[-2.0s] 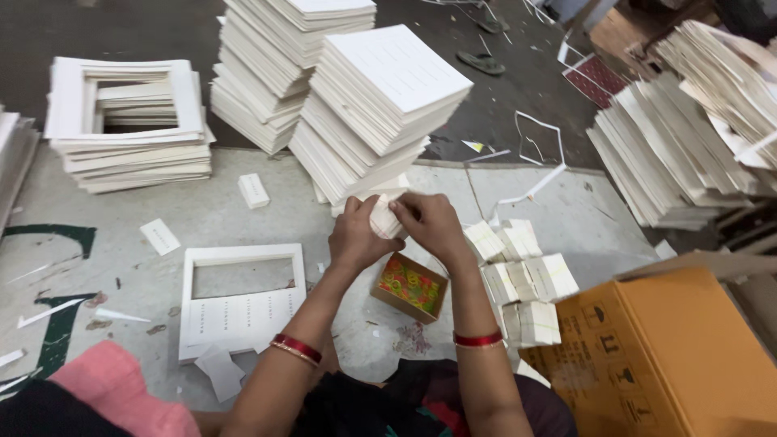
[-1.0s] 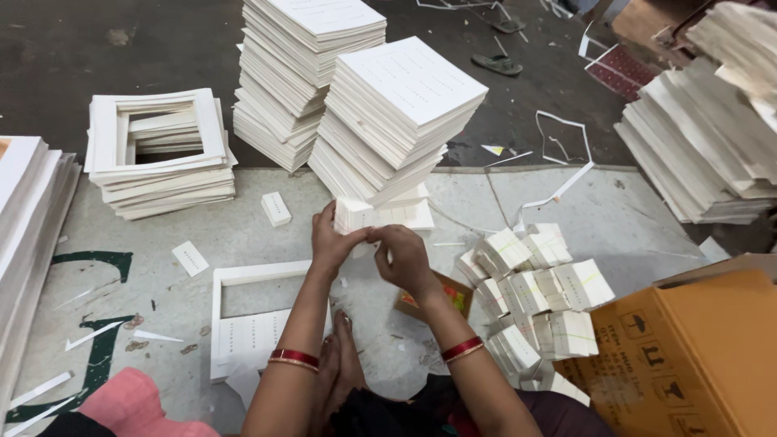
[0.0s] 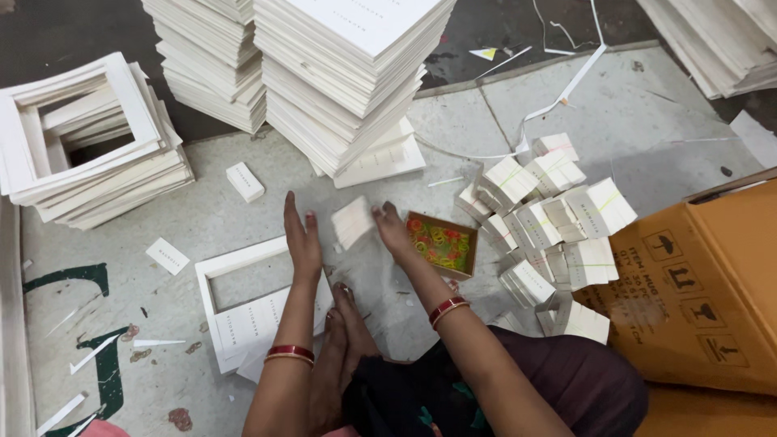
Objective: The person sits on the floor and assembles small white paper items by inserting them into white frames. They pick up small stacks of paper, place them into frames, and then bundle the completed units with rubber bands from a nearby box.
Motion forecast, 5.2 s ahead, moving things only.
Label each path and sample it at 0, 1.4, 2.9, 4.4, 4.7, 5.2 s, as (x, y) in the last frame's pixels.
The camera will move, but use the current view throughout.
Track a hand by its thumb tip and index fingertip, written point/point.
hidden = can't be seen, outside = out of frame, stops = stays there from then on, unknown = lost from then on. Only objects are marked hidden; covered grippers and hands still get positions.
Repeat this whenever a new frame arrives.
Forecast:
banded bundle of white cards: (353, 223) (349, 227) (538, 162) stops
small stack of white cards: (245, 182) (245, 182) (245, 182) (163, 244) (171, 240) (173, 232)
left hand: (312, 199)/(287, 177) (294, 209)/(299, 204) (245, 174)/(231, 192) (183, 228)/(136, 256) (191, 232)/(143, 245) (176, 229)/(153, 212)
right hand: (366, 197)/(378, 191) (365, 249)/(354, 198) (320, 237)/(325, 227) (326, 233)/(332, 212) (336, 225)/(344, 205) (332, 231)/(336, 216)

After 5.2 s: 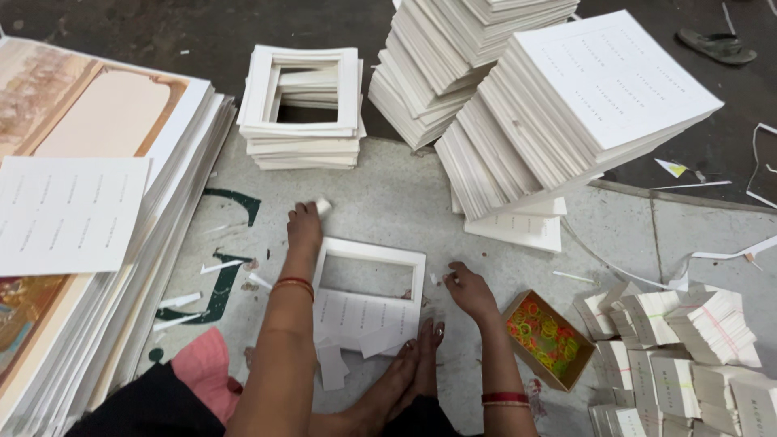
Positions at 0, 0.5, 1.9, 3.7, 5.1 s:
small stack of white cards: (321, 208) (284, 219) (305, 228) stops
loose white cards: (333, 364) (333, 364) (396, 278) (565, 268) (317, 224)
left hand: (322, 206)/(313, 184) (295, 217)/(262, 196) (374, 307)/(393, 298) (241, 323)/(233, 279) (315, 216)/(306, 205)
right hand: (440, 271)/(448, 258) (422, 275)/(430, 260) (406, 282)/(392, 254) (560, 297)/(565, 220) (313, 217)/(324, 206)

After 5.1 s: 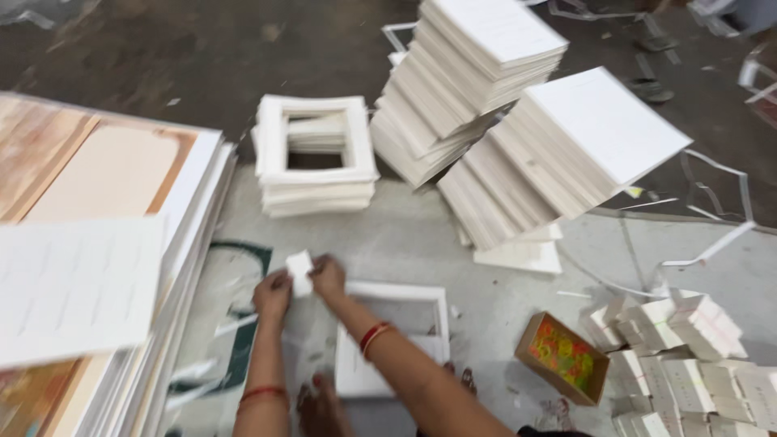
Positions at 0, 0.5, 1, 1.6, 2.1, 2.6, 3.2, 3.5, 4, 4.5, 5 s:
white die-cut paper frame stack: (392, 340) (392, 340) (392, 340) (391, 336) (390, 334) (395, 331) stops
left hand: (300, 262)/(289, 251) (299, 265)/(290, 251) (345, 333)/(333, 327) (354, 328)/(336, 327) (358, 327)/(346, 313) (337, 300)/(335, 311) (340, 300)/(342, 318) (347, 288)/(352, 301) (345, 292)/(345, 309) (348, 293)/(354, 304) (348, 292)/(353, 306)
right hand: (296, 263)/(307, 250) (305, 263)/(315, 260) (383, 308)/(382, 303) (339, 335)/(341, 306) (330, 349)/(334, 331) (322, 331)/(333, 325) (339, 308)/(347, 328) (341, 303)/(351, 323) (342, 306)/(350, 324) (346, 302)/(348, 316) (351, 302)/(355, 321)

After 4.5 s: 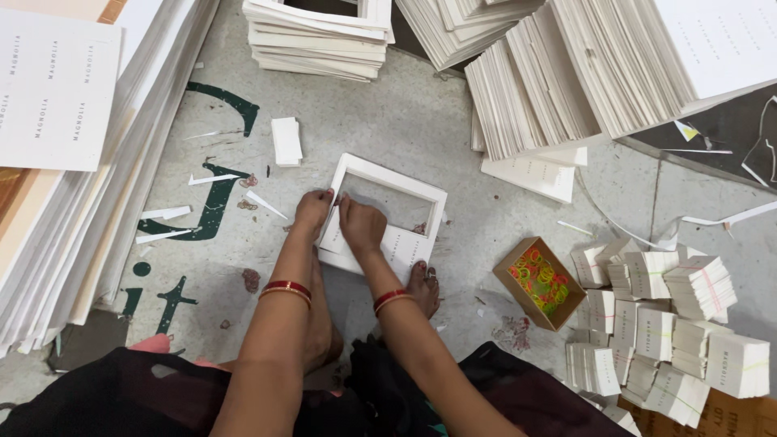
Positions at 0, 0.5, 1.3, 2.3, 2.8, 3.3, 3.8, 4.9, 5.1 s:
thick stack of printed white cards: hidden (349, 236) (352, 214) (383, 145) (392, 139) (405, 144) (394, 142) (401, 166) (408, 147)
left hand: (342, 174)/(346, 188) (342, 173)/(345, 189) (344, 165)/(329, 168) (376, 129)/(379, 112) (368, 116)/(390, 107) (400, 135)/(400, 126) (394, 126)/(387, 119) (373, 147)/(393, 126) (372, 128)/(386, 99)
right hand: (338, 183)/(338, 198) (342, 184)/(344, 204) (377, 151)/(363, 179) (398, 133)/(399, 126) (415, 130)/(410, 115) (430, 131)/(416, 121) (395, 140)/(406, 121) (427, 168)/(418, 135) (437, 149)/(434, 107)

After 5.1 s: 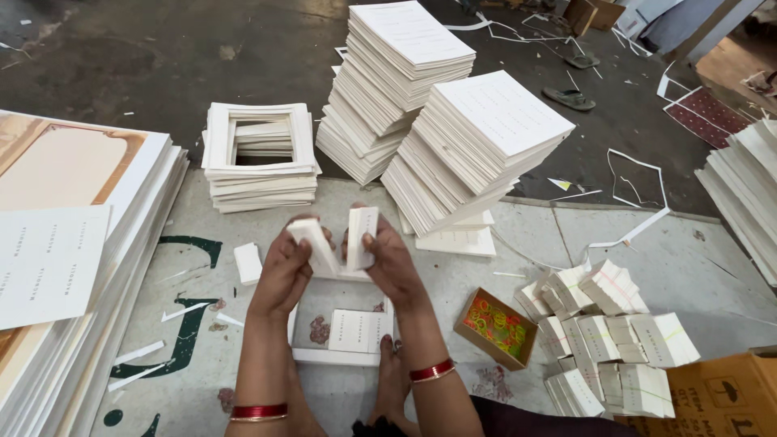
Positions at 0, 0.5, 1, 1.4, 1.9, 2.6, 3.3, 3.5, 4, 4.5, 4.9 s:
thick stack of printed white cards: (340, 242) (331, 245) (328, 239) (328, 275) (323, 299) (211, 252) (296, 237) stops
left hand: (309, 235)/(317, 214) (320, 231)/(314, 204) (311, 225)/(320, 201) (345, 270)/(329, 236) (310, 273)/(325, 262) (208, 244)/(213, 242) (308, 230)/(294, 230) (285, 225)/(265, 218) (244, 265)/(226, 261) (256, 276)/(226, 273) (227, 269)/(221, 272)
right hand: (363, 238)/(355, 211) (341, 241)/(337, 219) (337, 243)/(340, 210) (324, 291)/(326, 253) (320, 314)/(321, 268) (330, 265)/(327, 258) (335, 278)/(328, 276) (336, 276)/(330, 272) (332, 278)/(328, 274) (329, 280)/(325, 281) (330, 281)/(325, 283)

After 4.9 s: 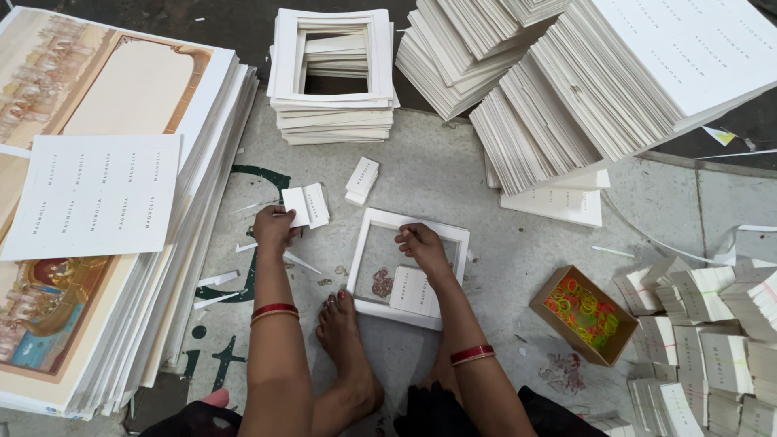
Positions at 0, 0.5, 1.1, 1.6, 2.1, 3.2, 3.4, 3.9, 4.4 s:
small stack of white cards: (307, 206) (314, 201) (315, 205) (325, 191) (314, 195) (359, 191) (356, 197) (363, 181) (362, 179)
left hand: (300, 201)/(294, 202) (330, 200)/(313, 196) (332, 196)/(311, 203) (335, 192)/(312, 176) (325, 176)/(303, 167) (385, 174)/(370, 180) (381, 188)/(375, 175) (382, 193)/(368, 132) (385, 195)/(369, 135)
right hand: (401, 225)/(395, 226) (399, 227)/(394, 228) (399, 228)/(395, 229) (406, 223)/(400, 223) (410, 221)/(400, 221) (357, 175)/(352, 180) (352, 185)/(352, 178) (359, 197)/(362, 138) (351, 186)/(362, 145)

